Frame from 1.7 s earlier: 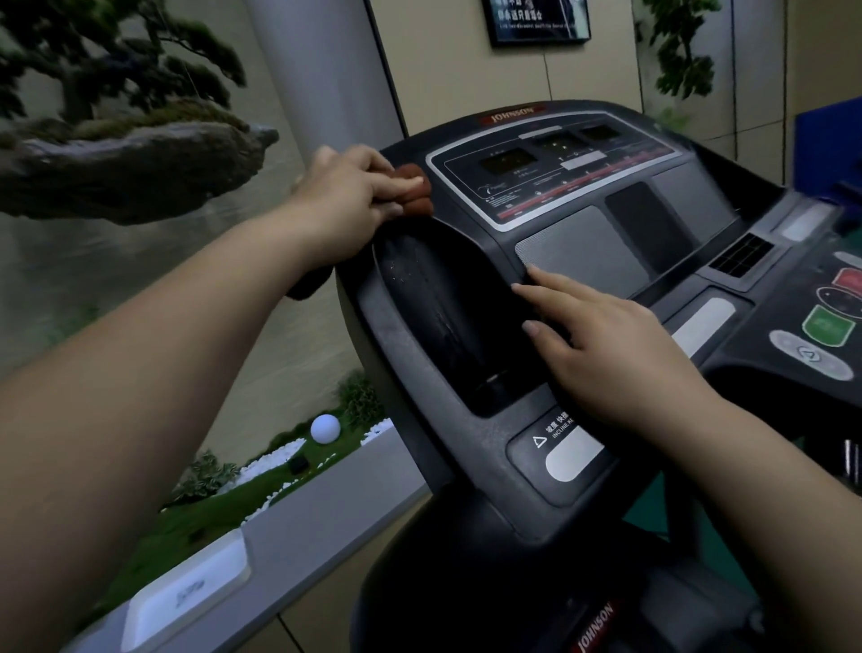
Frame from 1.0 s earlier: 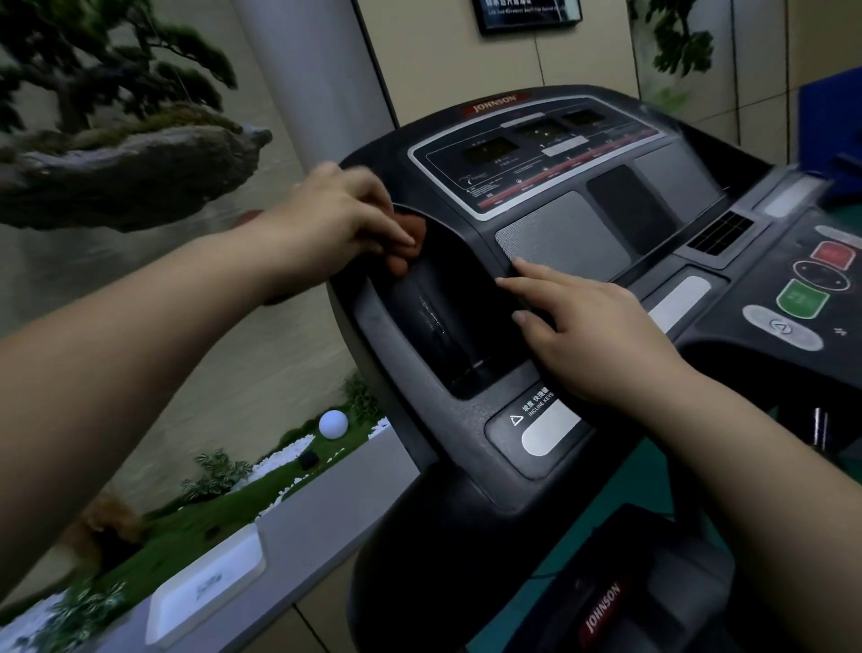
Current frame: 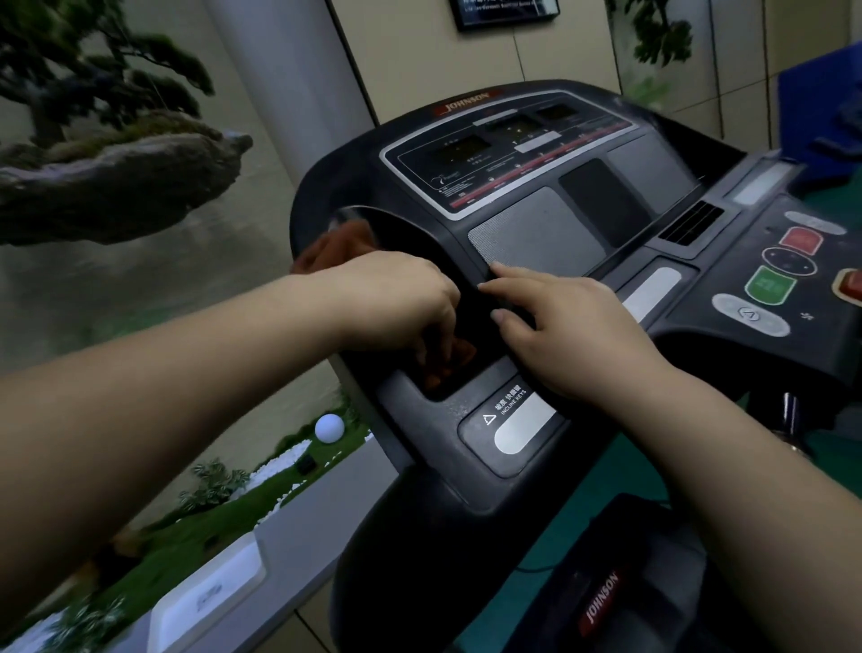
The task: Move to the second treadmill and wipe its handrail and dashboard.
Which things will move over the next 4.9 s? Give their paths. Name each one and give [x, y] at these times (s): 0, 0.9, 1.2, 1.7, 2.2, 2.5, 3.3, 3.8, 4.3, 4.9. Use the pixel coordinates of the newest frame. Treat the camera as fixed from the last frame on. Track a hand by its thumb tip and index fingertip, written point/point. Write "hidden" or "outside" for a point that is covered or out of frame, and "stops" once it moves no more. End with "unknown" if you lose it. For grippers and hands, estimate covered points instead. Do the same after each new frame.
reddish-brown cleaning cloth: [343, 250] [436, 377] [435, 381] [434, 382] [437, 371] [445, 368] [483, 340] [491, 304] [431, 301] [405, 289]
left hand: [419, 359]/[449, 354] [414, 394]/[438, 387] [416, 396]/[432, 390] [419, 381]/[443, 377] [429, 387]/[461, 367] [447, 394]/[466, 354] [476, 366]/[504, 338] [450, 315]/[496, 295] [384, 303]/[442, 292] [369, 294]/[420, 282]
right hand: [495, 308]/[473, 279] [511, 311]/[476, 282] [514, 311]/[476, 283] [518, 309]/[478, 284] [527, 302]/[489, 285] [539, 294]/[509, 288] [565, 289]/[516, 269] [568, 288]/[519, 276] [561, 290]/[517, 284] [563, 291]/[516, 283]

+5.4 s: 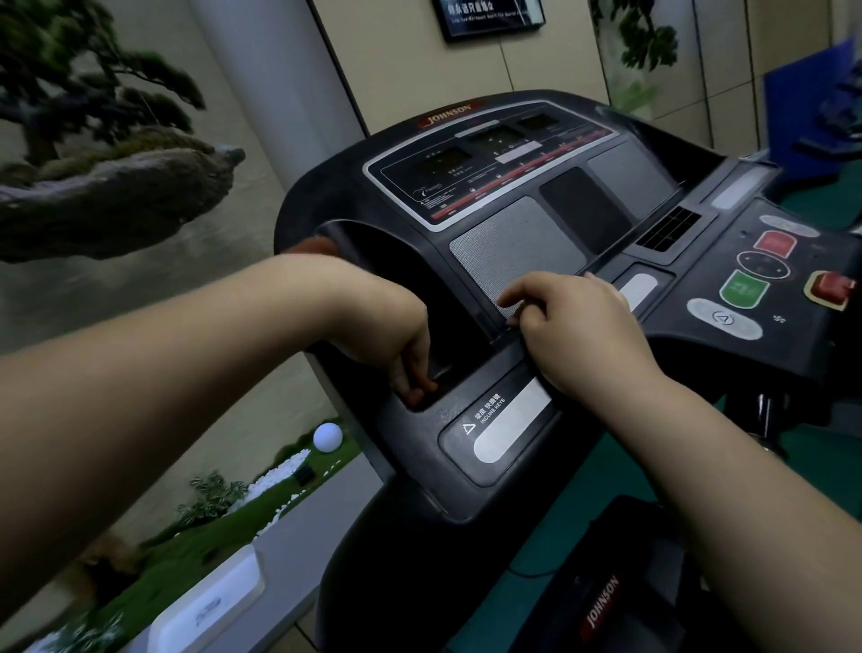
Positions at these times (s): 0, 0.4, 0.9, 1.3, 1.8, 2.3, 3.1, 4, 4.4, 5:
reddish-brown cleaning cloth: [415, 388] [324, 266] [420, 392] [353, 267] [369, 309] [422, 378] [416, 393] [408, 512] outside outside
left hand: [399, 393]/[415, 391] [398, 360]/[441, 373] [446, 384]/[408, 380] [358, 259]/[358, 249] [382, 297]/[369, 291] [424, 365]/[422, 357] [421, 416]/[437, 382] [424, 571]/[442, 510] outside unknown
right hand: [540, 299]/[497, 295] [538, 298]/[497, 292] [541, 300]/[498, 298] [540, 298]/[497, 297] [538, 300]/[497, 300] [540, 302]/[497, 304] [540, 304]/[496, 304] [553, 422]/[510, 384] outside outside

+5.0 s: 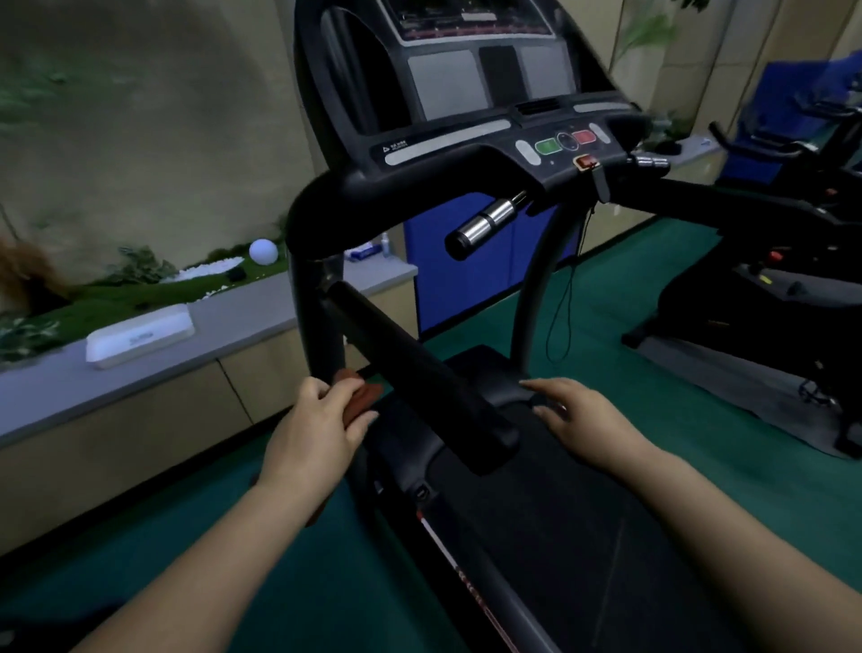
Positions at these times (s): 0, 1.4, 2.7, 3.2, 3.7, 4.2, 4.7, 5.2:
reddish-brown cleaning cloth: [358, 399] outside hidden hidden outside outside outside outside
left hand: [372, 409]/[357, 378] outside unknown
right hand: [535, 409]/[521, 381] outside unknown

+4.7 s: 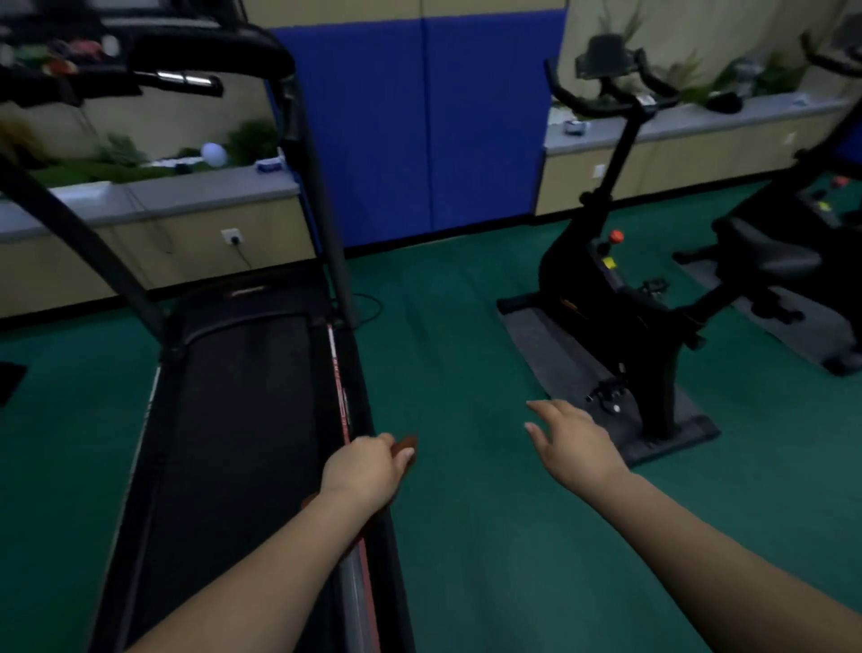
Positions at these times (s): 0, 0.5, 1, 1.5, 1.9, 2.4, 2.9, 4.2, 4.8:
reddish-brown cleaning cloth: [401, 446] [356, 354] [322, 270] [290, 176] [289, 151] [289, 114] [291, 108] [294, 105] [288, 102]
left hand: [411, 443]/[392, 451] [361, 350]/[348, 356] [323, 252]/[313, 257] [286, 149]/[271, 150] [279, 121]/[282, 116] [288, 117]/[299, 108] [290, 114]/[305, 108] [288, 116]/[286, 112] [288, 117]/[284, 110]
right hand: [529, 422]/[531, 399] [466, 306]/[467, 293] [412, 237]/[411, 224] [356, 164]/[350, 151] [306, 139]/[303, 121] [301, 132]/[300, 119] [301, 125]/[299, 114] [291, 105]/[288, 88] [282, 95]/[275, 92]

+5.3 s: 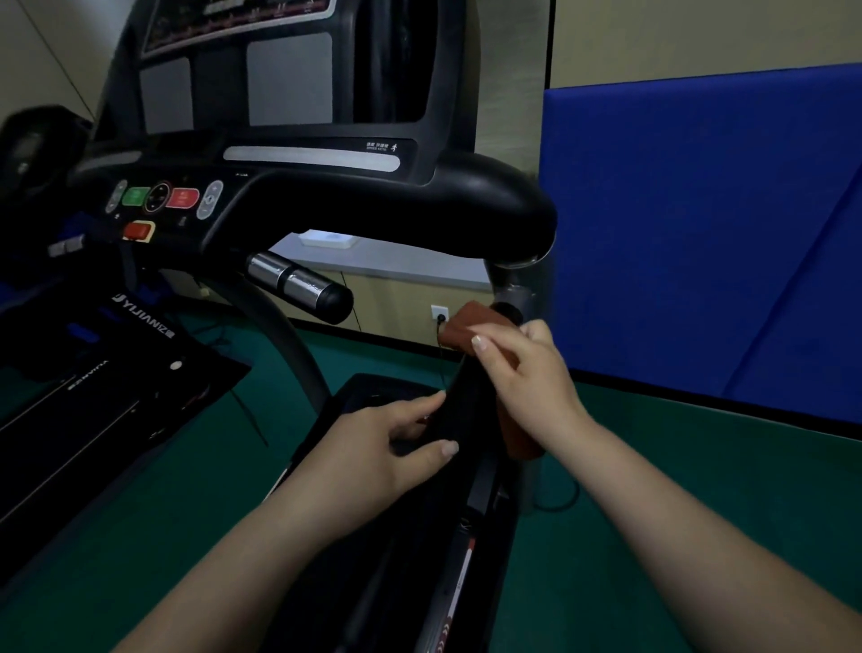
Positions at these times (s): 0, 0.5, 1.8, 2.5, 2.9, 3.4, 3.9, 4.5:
reddish-brown cleaning cloth: [482, 341] [496, 343] [511, 383] [489, 408] [448, 469] [412, 515] [407, 511] [403, 517]
left hand: [459, 453]/[451, 387] [467, 437]/[460, 373] [466, 433]/[460, 378] [454, 422]/[457, 381] [396, 490]/[425, 456] [349, 569]/[383, 533] [344, 573]/[381, 525] outside/[338, 641]
right hand: [480, 337]/[468, 321] [490, 336]/[481, 312] [503, 393]/[516, 354] [478, 426]/[496, 377] [439, 496]/[439, 444] [400, 554]/[389, 491] [399, 539]/[390, 483] [393, 537]/[381, 486]

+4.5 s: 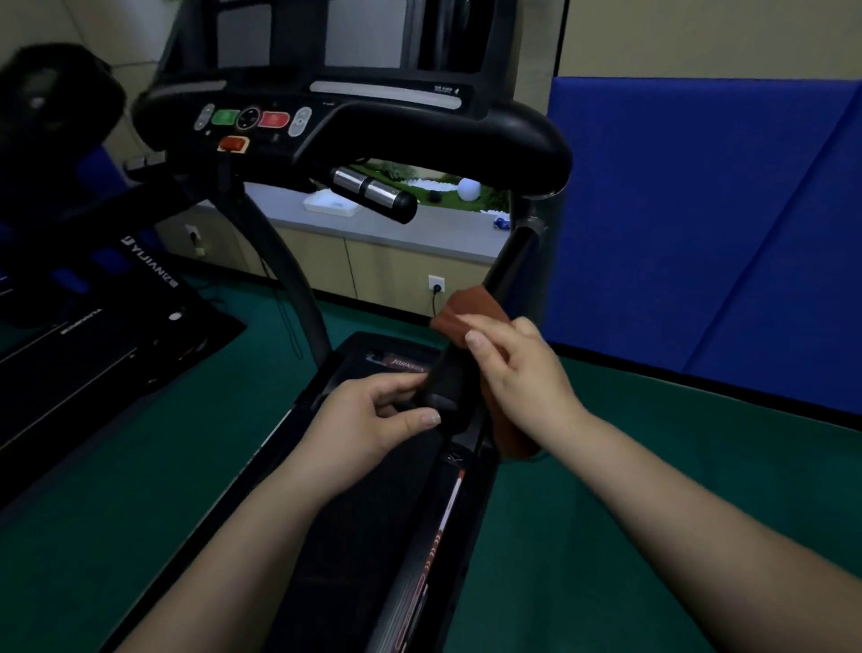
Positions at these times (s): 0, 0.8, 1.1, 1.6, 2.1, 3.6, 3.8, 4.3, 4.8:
reddish-brown cleaning cloth: [473, 326] [465, 333] [469, 357] [478, 395] [418, 361] [454, 304] [477, 277] [492, 253] [495, 237]
left hand: [439, 420]/[441, 375] [438, 424]/[434, 374] [442, 421]/[438, 377] [439, 427]/[448, 380] [410, 301]/[432, 284] [447, 318]/[465, 294] [470, 282]/[488, 265] [485, 256]/[497, 249] [493, 244]/[506, 230]
right hand: [468, 334]/[456, 310] [464, 340]/[452, 323] [472, 364]/[464, 337] [504, 356]/[491, 340] [422, 342]/[427, 279] [508, 267]/[513, 248] [508, 263]/[515, 244] [514, 250]/[512, 227] [516, 254]/[511, 230]

